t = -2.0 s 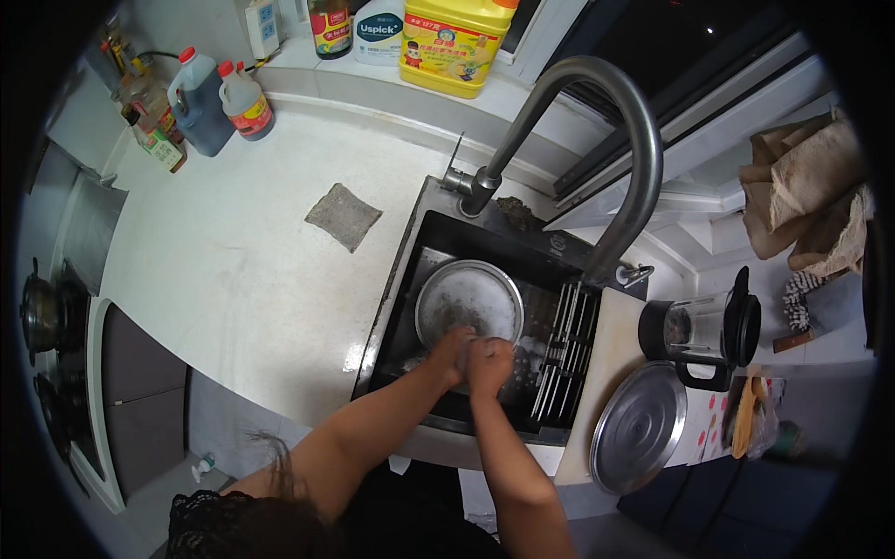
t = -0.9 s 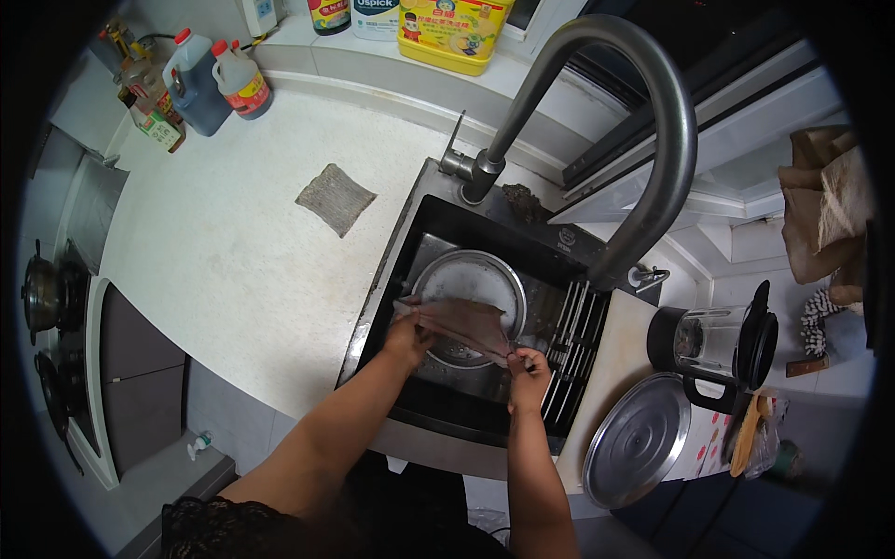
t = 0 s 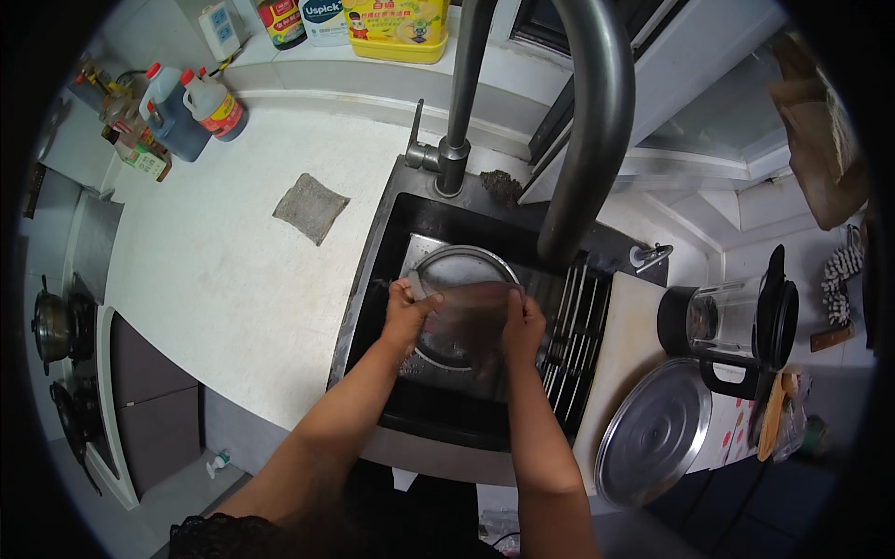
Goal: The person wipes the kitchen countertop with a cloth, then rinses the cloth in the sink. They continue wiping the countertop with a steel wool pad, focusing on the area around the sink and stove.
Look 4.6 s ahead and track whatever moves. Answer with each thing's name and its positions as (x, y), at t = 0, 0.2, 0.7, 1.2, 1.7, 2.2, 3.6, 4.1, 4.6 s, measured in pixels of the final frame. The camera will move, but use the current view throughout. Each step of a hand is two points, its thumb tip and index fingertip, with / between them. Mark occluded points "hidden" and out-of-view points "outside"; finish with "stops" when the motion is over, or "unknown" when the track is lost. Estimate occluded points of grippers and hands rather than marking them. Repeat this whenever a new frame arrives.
grey cloth with pink pattern: (467, 320) (473, 316) (451, 325) (455, 333) (445, 332) (461, 332) (449, 323) (458, 343) (461, 338)
left hand: (439, 294)/(416, 273) (452, 294)/(427, 273) (432, 289)/(457, 297) (447, 312)/(462, 316) (439, 312)/(456, 316) (436, 286)/(445, 303) (442, 305)/(460, 308) (455, 296)/(466, 320) (453, 300)/(480, 319)
right hand: (512, 293)/(505, 305) (497, 295)/(496, 298) (430, 331)/(437, 334) (452, 313)/(455, 322) (428, 325)/(435, 324) (493, 296)/(492, 307) (428, 324)/(435, 323) (470, 314)/(483, 313) (465, 321)/(463, 313)

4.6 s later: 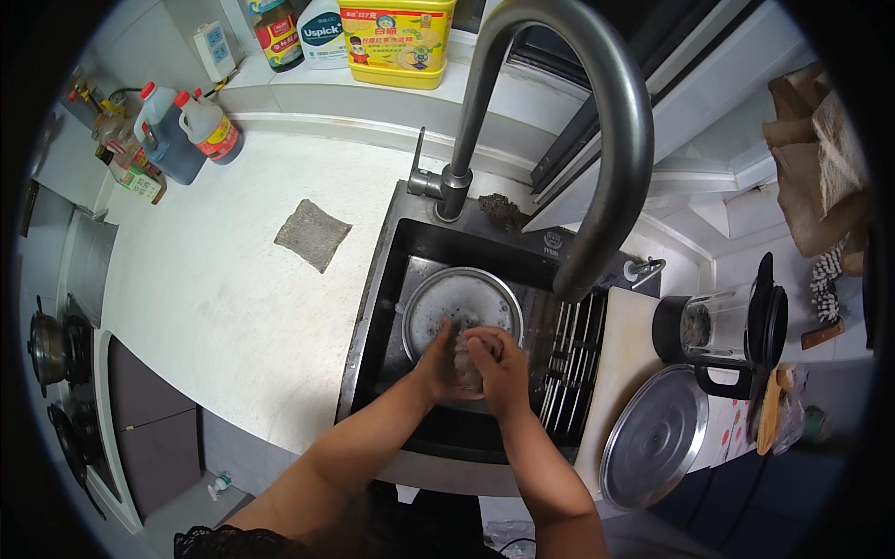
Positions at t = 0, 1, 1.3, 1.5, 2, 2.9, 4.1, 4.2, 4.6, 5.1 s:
grey cloth with pink pattern: (466, 359) (457, 332) (450, 335) (450, 333) (453, 338) (460, 361) (458, 349) (458, 349) (455, 353) (449, 349)
left hand: (455, 322)/(483, 339) (462, 323)/(475, 333) (459, 333)/(472, 339) (454, 330)/(468, 335) (462, 335)/(475, 341) (439, 325)/(461, 332) (455, 330)/(469, 337) (457, 329)/(471, 336) (443, 320)/(462, 330) (429, 316)/(452, 324)
right hand: (471, 343)/(468, 335) (481, 330)/(487, 336) (457, 344)/(463, 351) (444, 354)/(453, 359) (465, 346)/(469, 352) (463, 365)/(458, 363) (457, 348)/(462, 357) (456, 347)/(461, 356) (466, 348)/(477, 341) (430, 377)/(440, 361)

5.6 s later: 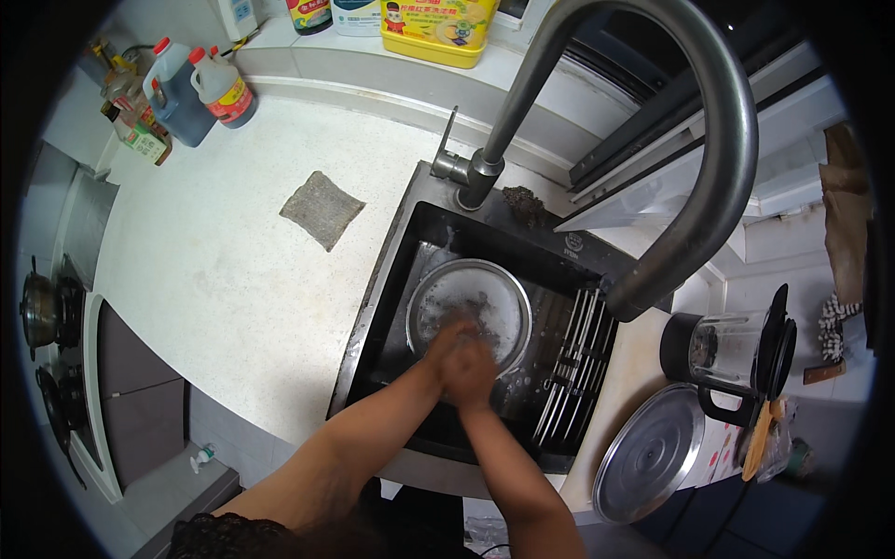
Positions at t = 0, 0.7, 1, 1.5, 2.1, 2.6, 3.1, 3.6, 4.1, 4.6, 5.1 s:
grey cloth with pink pattern: (460, 333) (454, 331) (462, 361) (464, 347) (458, 350) (459, 334) (484, 350) (484, 356) (486, 354) (486, 370) (480, 368)
left hand: (465, 318)/(475, 323) (432, 304)/(433, 321) (448, 305)/(458, 315) (460, 324)/(471, 332) (450, 309)/(463, 321) (448, 313)/(462, 330) (472, 326)/(488, 333) (493, 392)/(480, 359) (470, 387)/(470, 375) (494, 401)/(490, 391) (486, 398)/(480, 391)
right hand: (458, 352)/(462, 360) (462, 341)/(474, 333) (466, 376)/(461, 353) (466, 341)/(469, 348) (466, 325)/(476, 332) (456, 357)/(471, 342) (516, 334)/(495, 327) (485, 330)/(488, 318) (478, 337)/(490, 316) (495, 331)/(485, 337) (496, 320)/(486, 349)

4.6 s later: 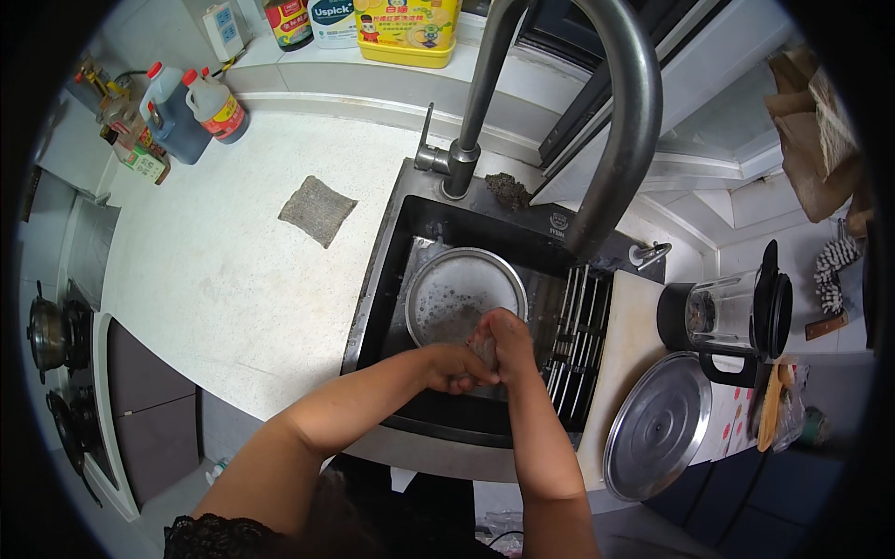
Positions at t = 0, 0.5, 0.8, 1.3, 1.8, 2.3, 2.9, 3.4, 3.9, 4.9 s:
grey cloth with pink pattern: (484, 351) (478, 350) (477, 353) (470, 356) (369, 390) (423, 349) (346, 349) (295, 362) (304, 354) (304, 349)
left hand: (494, 380)/(490, 372) (487, 379)/(480, 373) (485, 380)/(476, 375) (466, 344)/(471, 333) (366, 325)/(413, 358) (399, 331)/(393, 307) (297, 308)/(293, 300) (246, 328)/(241, 317) (353, 376)/(337, 329) (353, 374)/(339, 325)
right hand: (489, 312)/(480, 319) (489, 302)/(482, 331) (488, 306)/(479, 336) (494, 346)/(502, 345) (374, 362)/(391, 329) (466, 352)/(461, 328) (421, 372)/(439, 359) (329, 366)/(341, 355) (359, 351)/(368, 337) (476, 274)/(467, 258)

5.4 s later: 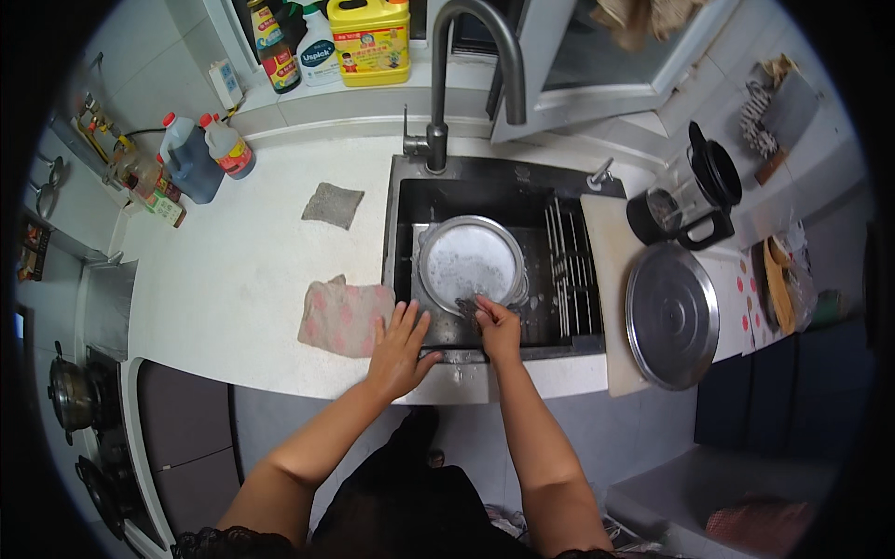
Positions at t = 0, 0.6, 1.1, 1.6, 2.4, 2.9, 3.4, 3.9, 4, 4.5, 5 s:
steel wool pad: (473, 307) (511, 355) (453, 313) (464, 310) (539, 390) (580, 388) (543, 389) (469, 320) (470, 288) (463, 320) (479, 312)
left hand: (437, 355)/(427, 313) (448, 390)/(448, 353) (379, 342)/(379, 304) (395, 356)/(398, 319) (467, 395)/(493, 374) (475, 393)/(502, 372) (472, 391)/(499, 370) (421, 353)/(430, 339) (406, 345)/(414, 328) stops
right hand: (478, 312)/(478, 297) (520, 364)/(524, 342) (464, 320)/(468, 302) (463, 328)/(477, 304) (524, 392)/(542, 389) (560, 389)/(576, 387) (531, 393)/(549, 390) (475, 315)/(479, 301) (469, 297)/(474, 284) (463, 306)/(473, 295) (483, 327)/(489, 313)

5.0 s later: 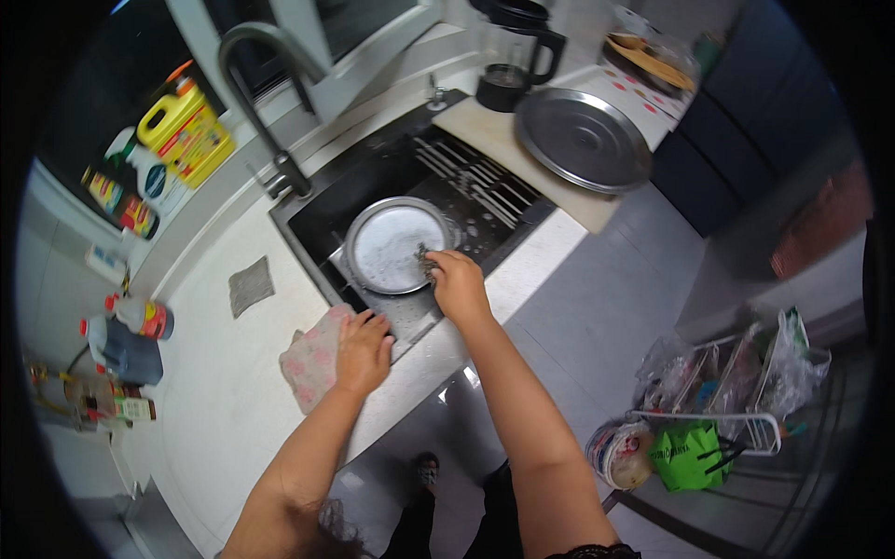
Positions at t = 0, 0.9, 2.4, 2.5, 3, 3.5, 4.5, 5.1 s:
steel wool pad: (427, 263) (538, 270) (394, 244) (402, 256) (513, 218) (550, 236) (452, 319) (502, 302)
left hand: (390, 340)/(386, 324) (455, 313)/(446, 281) (409, 349)/(399, 326) (411, 349)/(399, 326) (407, 347)/(396, 325) (414, 351)/(414, 321) stops
right hand: (440, 271)/(435, 257) (541, 271)/(554, 256) (405, 250)/(402, 247) (409, 253)/(403, 250) (507, 230)/(504, 231) (550, 247)/(545, 244) (462, 323)/(459, 323) (498, 314)/(513, 297)

